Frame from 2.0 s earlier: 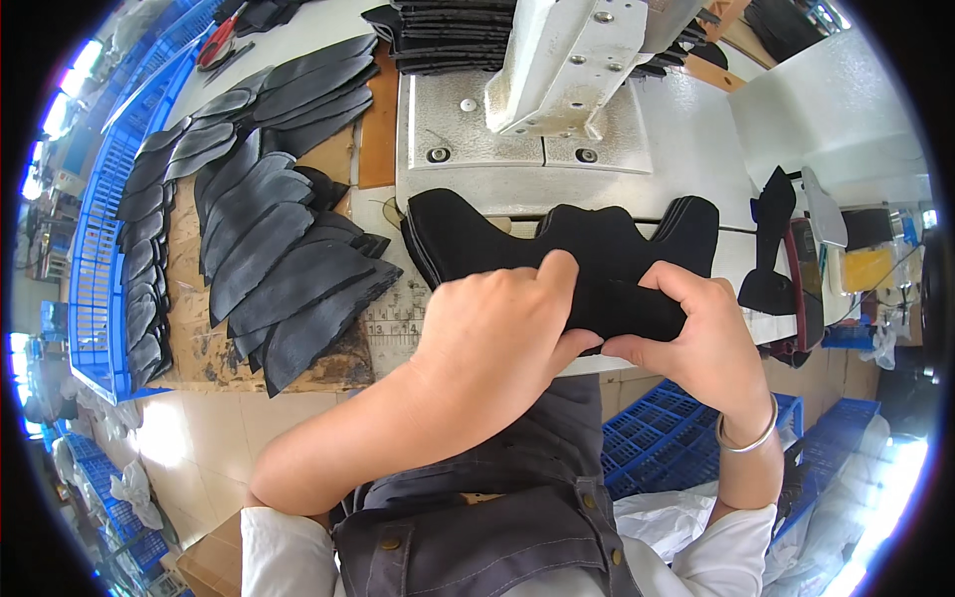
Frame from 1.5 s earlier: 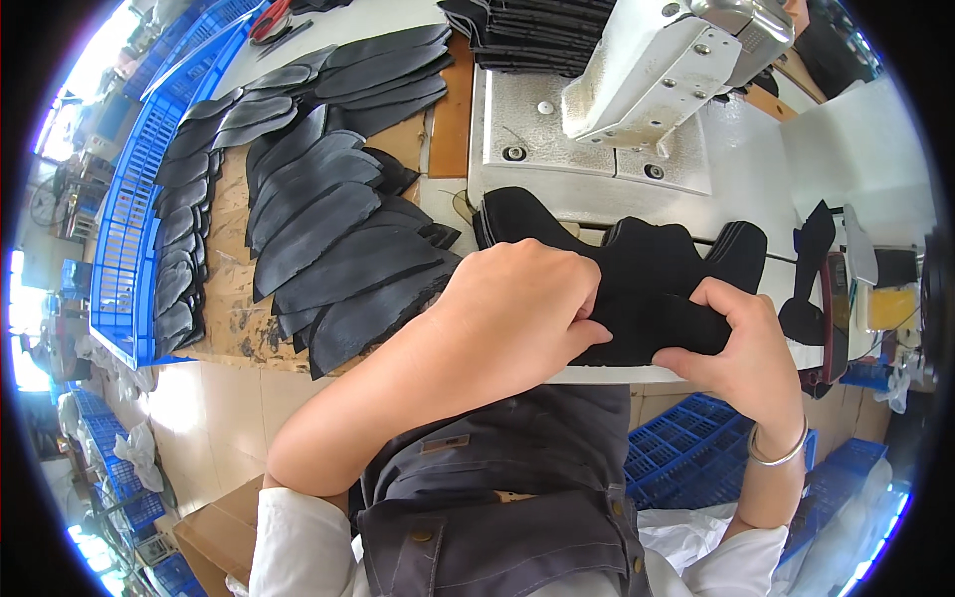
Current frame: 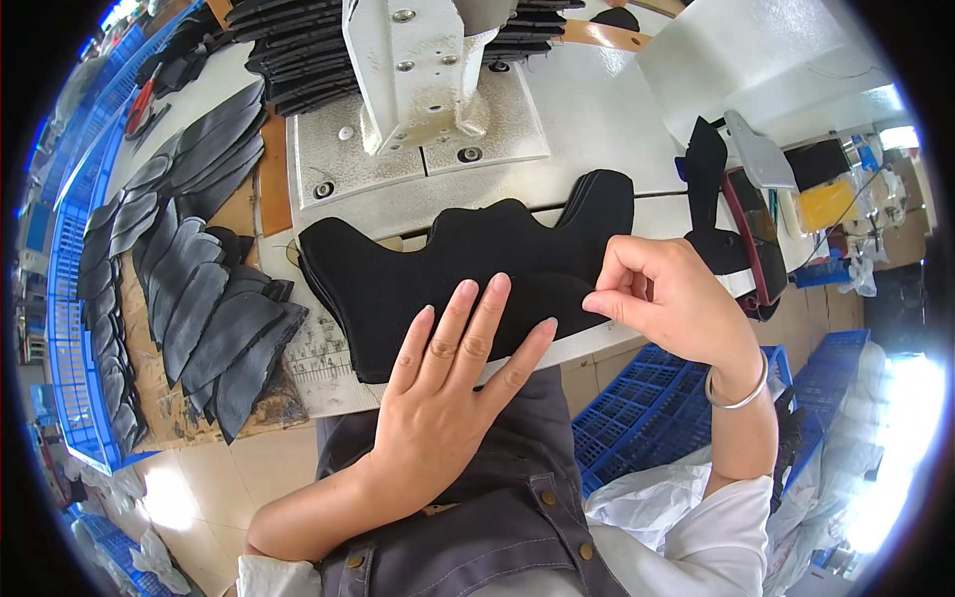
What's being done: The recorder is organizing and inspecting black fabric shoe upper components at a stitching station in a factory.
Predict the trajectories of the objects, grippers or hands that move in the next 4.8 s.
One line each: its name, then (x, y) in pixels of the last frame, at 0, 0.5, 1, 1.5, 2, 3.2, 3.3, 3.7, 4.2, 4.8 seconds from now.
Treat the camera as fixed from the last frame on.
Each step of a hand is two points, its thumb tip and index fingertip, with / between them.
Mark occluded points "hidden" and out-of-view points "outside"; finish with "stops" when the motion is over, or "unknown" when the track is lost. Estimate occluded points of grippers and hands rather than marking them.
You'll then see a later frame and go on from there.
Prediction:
black fabric shoe upper: (477, 269) (477, 269) (368, 278) hidden (388, 4) outside stops
small curved black piece: hidden hidden hidden hidden hidden (228, 280) (229, 278) (182, 321) (359, 496) (487, 384)
left hand: (487, 393)/(543, 326) (482, 390)/(478, 303) (447, 353)/(449, 288) unknown
right hand: (586, 305)/(615, 297) (561, 335)/(547, 269) (525, 336)/(516, 287) (578, 289)/(584, 253) (566, 289)/(549, 265) (543, 310)/(524, 291) (544, 310)/(524, 291) (551, 311)/(527, 294) (424, 503)/(342, 368) (533, 392)/(500, 351)

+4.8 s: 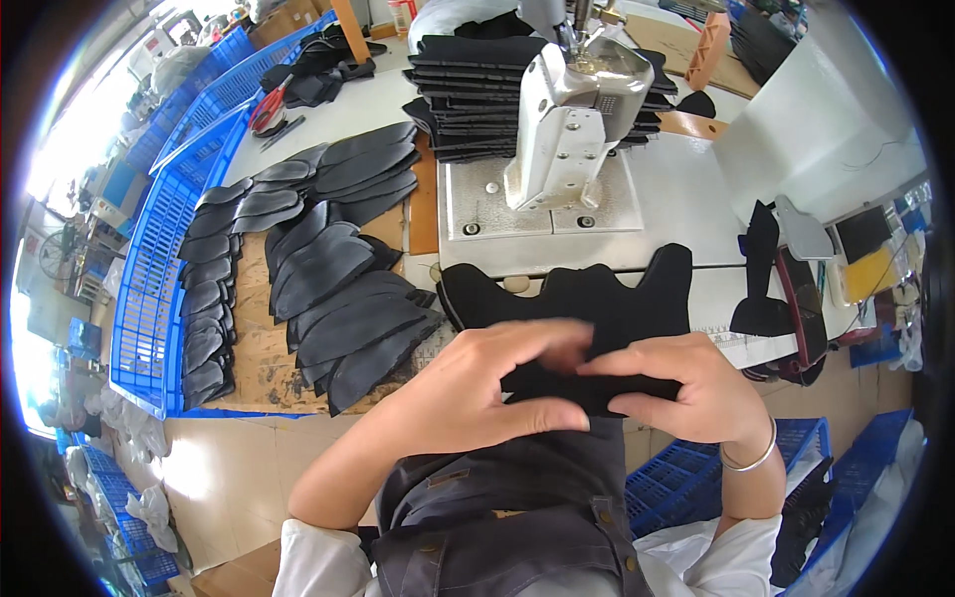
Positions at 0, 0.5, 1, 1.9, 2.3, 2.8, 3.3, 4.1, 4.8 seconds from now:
small curved black piece: (585, 391) (591, 349) (596, 349) (580, 352) (596, 350) (609, 348) (609, 348) (620, 349) hidden
left hand: (566, 399)/(566, 350) (578, 365)/(538, 344) (591, 376)/(543, 349) (548, 363)/(518, 354) (534, 387)/(557, 335) (562, 439)/(582, 374) (558, 431)/(580, 374) (584, 425)/(606, 348) (580, 381)/(570, 320)
right hand: (616, 404)/(599, 367) (611, 371)/(625, 338) (617, 377)/(631, 345) (611, 378)/(634, 338) (617, 369)/(647, 337) (656, 351)/(675, 347) (660, 356)/(679, 351) (661, 354)/(671, 330) (648, 347)/(641, 311)

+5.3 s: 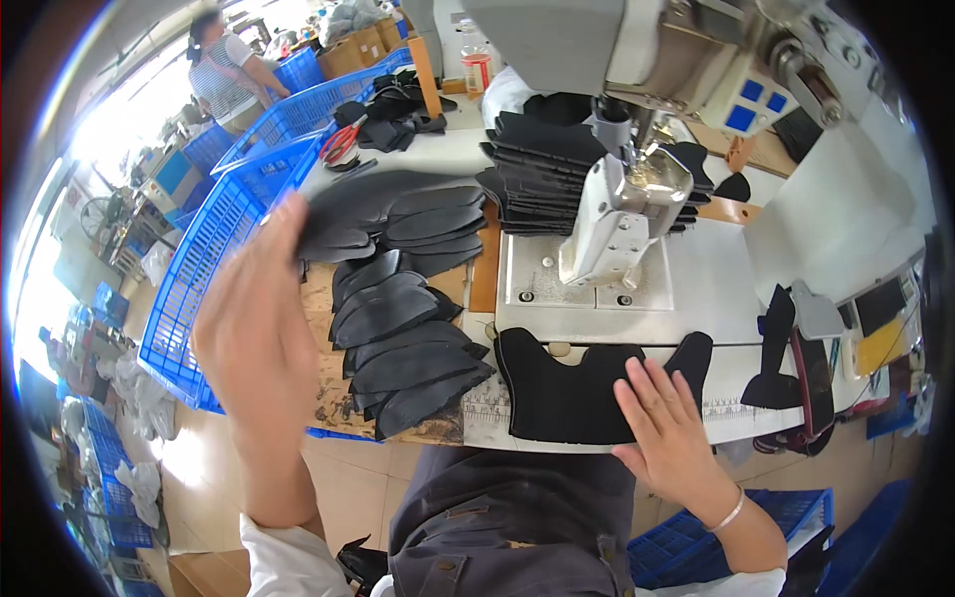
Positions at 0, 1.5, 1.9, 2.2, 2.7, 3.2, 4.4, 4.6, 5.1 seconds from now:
black fabric shoe upper: (380, 197) (547, 135) stops
small curved black piece: hidden hidden hidden hidden (429, 388) (308, 379) (630, 423) stops
fanned pile of gray-black pieces: (413, 373) (415, 395) (416, 377) (415, 377) (415, 375) (396, 381) (413, 379) stops
left hand: (290, 262)/(307, 194) (452, 375)/(455, 359) (426, 391)/(421, 384) (412, 391)/(408, 385) (407, 398)/(408, 392) (237, 374)/(242, 370) (612, 424)/(590, 404) (612, 432)/(586, 403) (609, 436)/(586, 406)
right hand: (613, 449)/(622, 384) (544, 441)/(529, 407) (479, 421)/(459, 392) (479, 409)/(475, 374) (456, 384)/(466, 381) (433, 401)/(442, 374) (639, 437)/(654, 416) stops

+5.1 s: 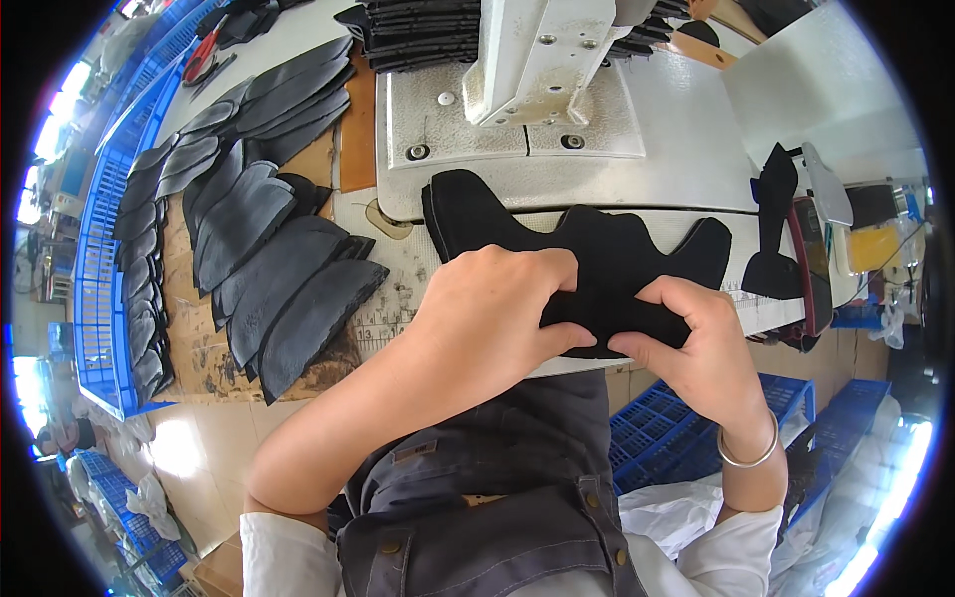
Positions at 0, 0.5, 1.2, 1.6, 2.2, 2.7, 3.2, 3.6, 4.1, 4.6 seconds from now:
black fabric shoe upper: (594, 261) (594, 261) (594, 261) (594, 261) (594, 261) (594, 261) (593, 267) (171, 95) outside outside
stack of black shoe uppers: (591, 275) (591, 275) (591, 275) (591, 275) (591, 275) (591, 275) (591, 275) (591, 275) (591, 275) (565, 315)
small curved black piece: (600, 319) (592, 315) (591, 316) (605, 316) (606, 317) (624, 312) hidden hidden hidden hidden
left hand: (581, 340)/(542, 297) (551, 324)/(514, 297) (539, 320)/(521, 284) (556, 402)/(601, 344) (550, 390)/(593, 351) (592, 393)/(642, 318) (561, 378)/(575, 279) (69, 267)/(60, 183) outside (389, 306)/(350, 279)
right hand: (616, 346)/(642, 310) (613, 353)/(640, 304) (612, 352)/(639, 303) (660, 324)/(688, 315) (658, 333)/(685, 320) (666, 333)/(689, 296) (664, 338)/(674, 291) (610, 383)/(638, 284) (560, 375)/(560, 289) (514, 372)/(499, 322)

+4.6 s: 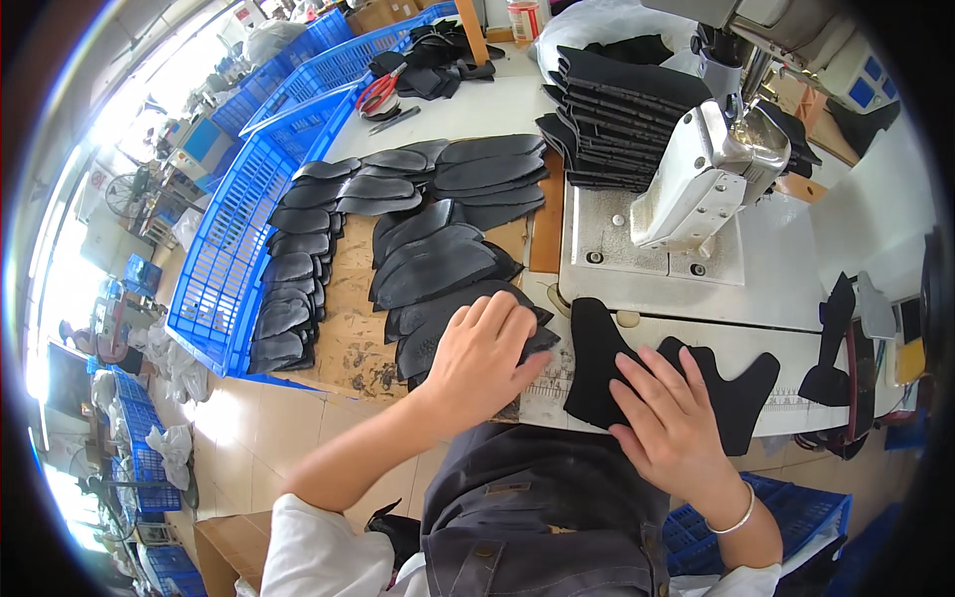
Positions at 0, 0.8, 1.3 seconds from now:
small curved black piece: hidden (348, 384) (640, 413)
left hand: (543, 362)/(522, 334) (292, 393)/(291, 388) (589, 422)/(573, 405)
right hand: (620, 432)/(622, 391) (512, 413)/(493, 357) (654, 444)/(665, 418)

